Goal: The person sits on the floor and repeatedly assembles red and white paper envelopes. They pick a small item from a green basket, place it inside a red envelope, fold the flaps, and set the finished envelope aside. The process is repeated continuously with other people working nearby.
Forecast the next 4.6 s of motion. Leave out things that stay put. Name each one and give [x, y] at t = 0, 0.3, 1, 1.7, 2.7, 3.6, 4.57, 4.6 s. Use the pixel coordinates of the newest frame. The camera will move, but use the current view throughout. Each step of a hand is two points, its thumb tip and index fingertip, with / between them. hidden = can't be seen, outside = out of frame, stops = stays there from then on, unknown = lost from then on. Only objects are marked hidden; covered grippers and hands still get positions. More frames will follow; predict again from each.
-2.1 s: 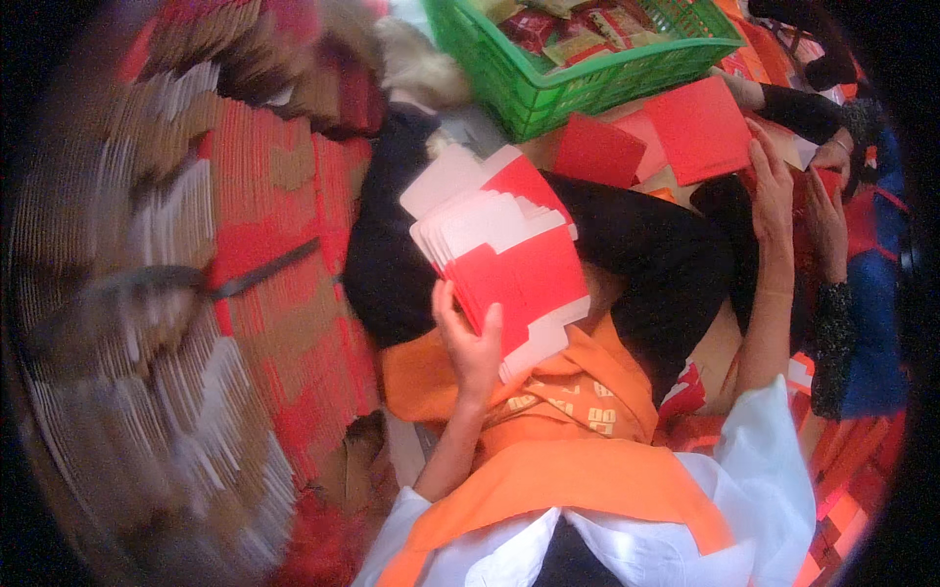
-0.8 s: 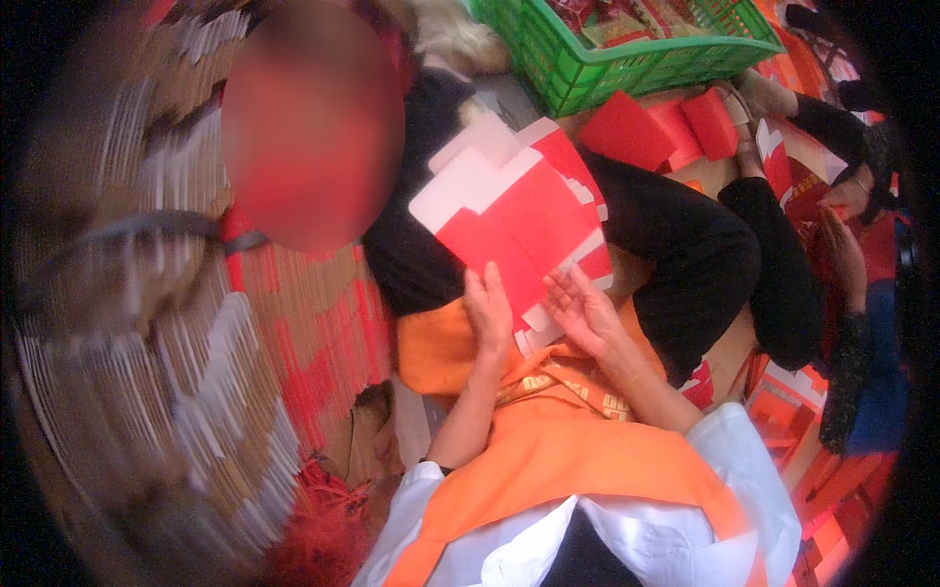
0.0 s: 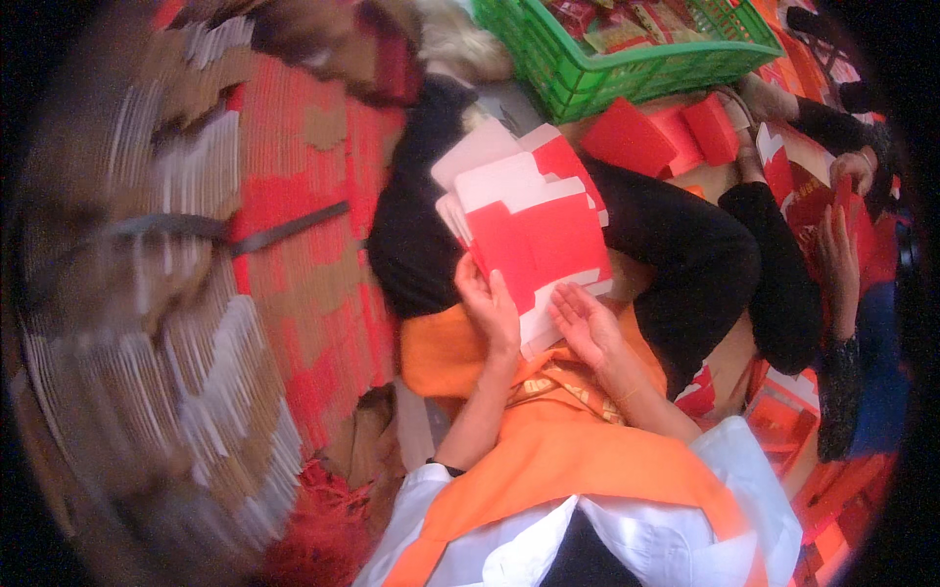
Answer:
red paper box: [532, 242] [520, 235] [525, 248] [555, 373] [563, 388] [499, 255] [473, 213] [471, 218]
left hand: [493, 272]/[472, 253] [494, 272]/[471, 251] [510, 282]/[499, 268] [526, 369]/[520, 340] [530, 359]/[529, 351] [430, 258]/[419, 240] [414, 249]/[404, 247] [413, 251]/[404, 246]
right hand: [578, 281]/[567, 276] [574, 266]/[566, 259] [535, 321]/[522, 327] [587, 358]/[584, 348] [592, 337]/[586, 342] outside outside outside

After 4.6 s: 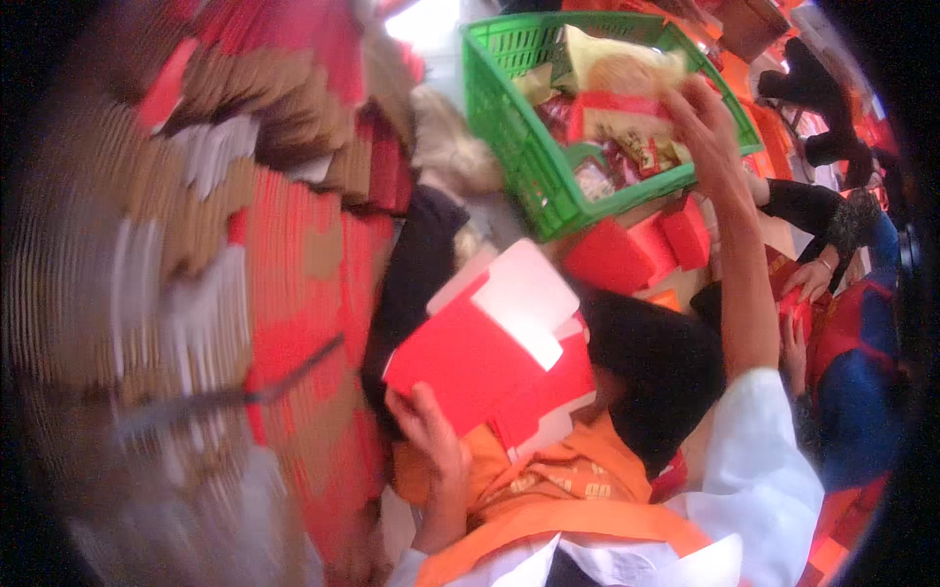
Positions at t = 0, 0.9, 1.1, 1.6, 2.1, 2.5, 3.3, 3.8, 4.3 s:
red paper box: [473, 352] [538, 422] [561, 467] [552, 498] [553, 501] [551, 503] [559, 504] [561, 507] [607, 467]
yellow snack packet: [623, 84] [548, 387] [545, 433] [547, 486] hidden hidden hidden hidden hidden
left hand: [419, 386]/[405, 373] [491, 442]/[484, 418] [504, 477]/[475, 439] [527, 491]/[517, 479] [532, 484]/[520, 471] [524, 484]/[521, 472] [526, 485]/[526, 476] [528, 488]/[533, 485] [515, 449]/[521, 434]
right hand: [666, 103]/[659, 100] [576, 434]/[576, 401] [590, 454]/[578, 435] [577, 482]/[580, 479] [572, 474]/[571, 461] [571, 471]/[563, 468] [584, 469]/[566, 476] [581, 479]/[568, 482] [645, 426]/[635, 404]

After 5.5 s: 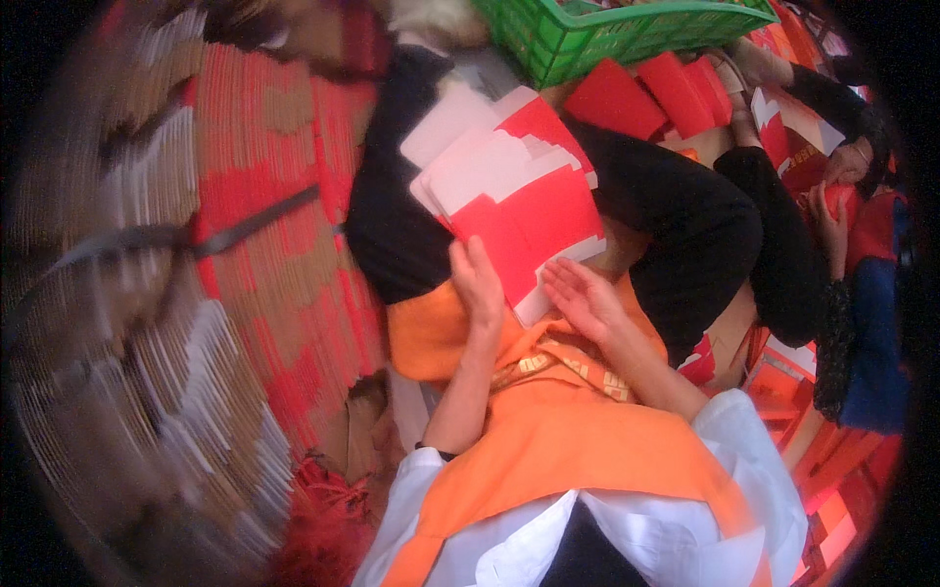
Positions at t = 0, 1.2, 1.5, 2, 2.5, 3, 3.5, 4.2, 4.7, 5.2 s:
red paper box: [521, 223] [524, 226] [521, 237] [543, 335] [557, 338] [567, 349] [569, 345] [507, 207] [474, 205] [471, 197]
red and gold snack packet: hidden hidden hidden hidden hidden hidden hidden outside [596, 49] outside
left hand: [473, 236]/[475, 233] [526, 260]/[504, 243] [512, 287]/[495, 264] [525, 361]/[497, 312] [520, 328]/[524, 319] [544, 325]/[530, 306] [537, 323]/[536, 308] [458, 241]/[426, 209] [412, 245]/[396, 234] [415, 237]/[399, 231]
right hand: [571, 263]/[559, 262] [536, 299]/[522, 302] [603, 330]/[593, 314] [584, 324]/[581, 300] [596, 300]/[594, 257] [590, 310]/[585, 290] [591, 298]/[581, 296] [618, 42]/[597, 52] [606, 50]/[580, 34] outside

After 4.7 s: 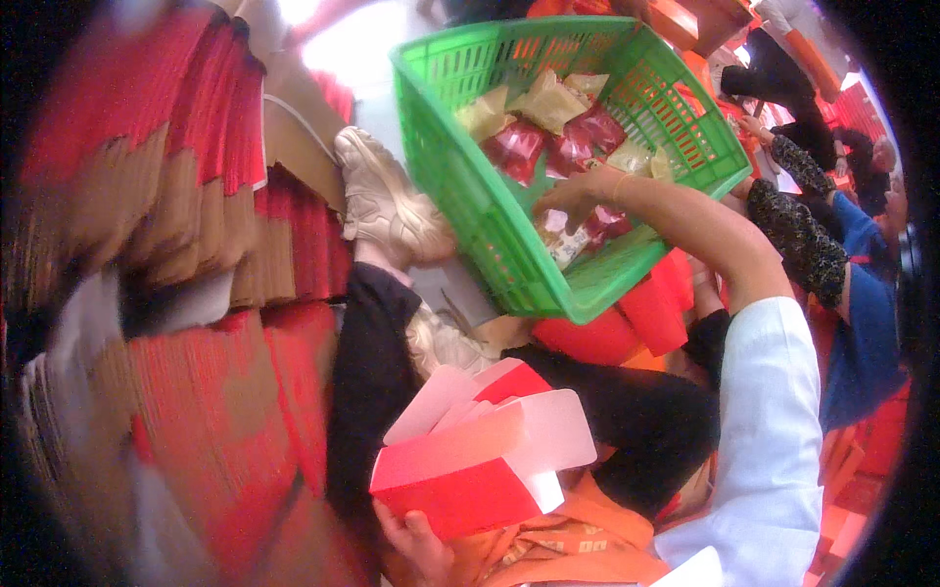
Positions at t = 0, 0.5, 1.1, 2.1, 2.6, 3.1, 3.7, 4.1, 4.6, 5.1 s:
red paper box: [463, 477] [455, 442] [462, 425] [531, 534] [532, 539] [532, 540] [535, 539] [537, 538] [528, 544] [646, 269]
red and gold snack packet: [562, 235] [563, 107] [551, 452] [542, 559] hidden hidden hidden hidden hidden hidden
left hand: [403, 511]/[376, 481] [406, 506]/[380, 482] [451, 525]/[426, 496] [518, 574]/[511, 562] [530, 571]/[514, 562] [518, 569]/[513, 560] [520, 570]/[516, 562] [521, 565]/[520, 562] [523, 564]/[525, 564] [485, 505]/[439, 490]
right hand: [572, 234]/[544, 213] [599, 128]/[598, 117] [598, 444]/[597, 427] [570, 558]/[571, 549] [571, 556]/[576, 534] [570, 548]/[559, 547] [573, 547]/[554, 550] [578, 546]/[557, 548] [582, 564]/[563, 555] [735, 325]/[718, 303]

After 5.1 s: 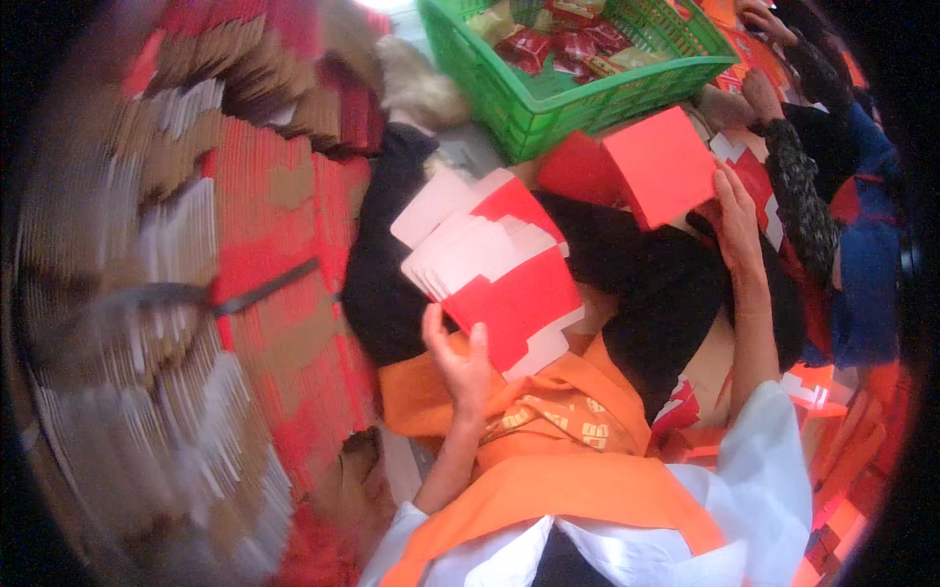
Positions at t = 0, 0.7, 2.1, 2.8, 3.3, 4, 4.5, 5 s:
red paper box: [502, 291] [477, 274] [501, 307] [496, 308] [484, 351] [536, 372] [537, 402] [551, 420]
left hand: [479, 329]/[438, 306] [453, 296]/[440, 287] [523, 365]/[524, 348] [523, 370]/[523, 349] [529, 361]/[528, 339] [537, 363]/[536, 340] [544, 365]/[545, 341] [516, 402]/[510, 385]
right hand: [715, 172]/[700, 158] [562, 316]/[548, 312] [537, 339]/[522, 337] [512, 336]/[504, 341] [532, 406]/[519, 392] [544, 348]/[541, 307] [534, 374]/[529, 370] [530, 365]/[523, 351]

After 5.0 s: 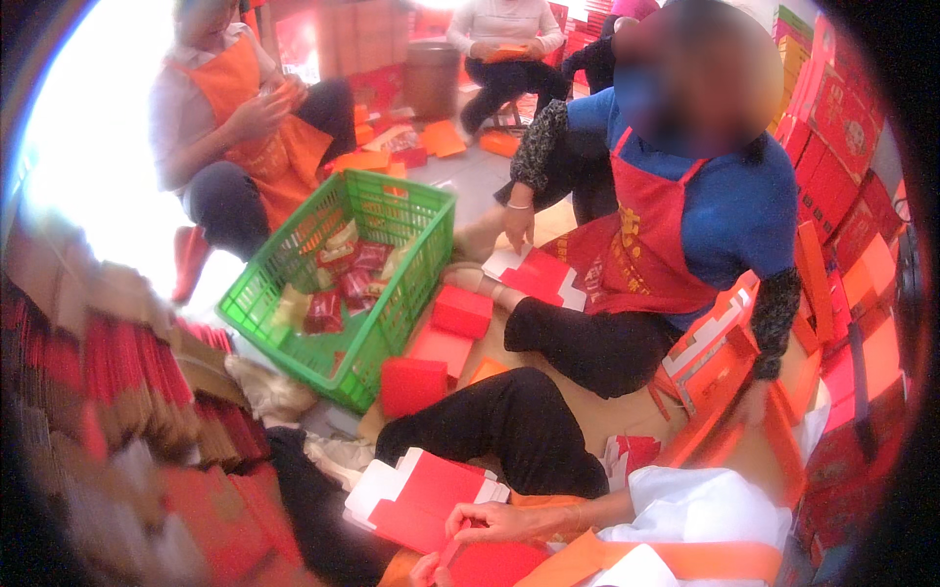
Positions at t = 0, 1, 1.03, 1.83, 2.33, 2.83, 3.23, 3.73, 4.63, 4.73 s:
red paper box: [492, 562] [498, 553] [498, 559] [374, 525] [401, 532] [377, 522] [366, 512] [386, 504] [485, 556] [488, 560]
red snack packet: hidden hidden hidden [332, 364] [313, 330] [298, 301] [398, 410] hidden hidden hidden
left hand: [445, 568]/[434, 561] [449, 568]/[450, 560] [450, 564]/[453, 558] [338, 549]/[329, 540] [373, 557]/[360, 550] [346, 555]/[344, 546] [344, 550]/[337, 542] [363, 545]/[354, 536] [448, 530]/[419, 510] [451, 530]/[425, 511]
right hand: [457, 539]/[449, 534] [471, 527]/[464, 531] [475, 524]/[466, 528] [304, 299]/[305, 296] [370, 378]/[348, 375] [307, 299]/[311, 283] [402, 405]/[375, 386] [399, 468]/[371, 452] [483, 545]/[472, 544] [483, 548]/[484, 546]

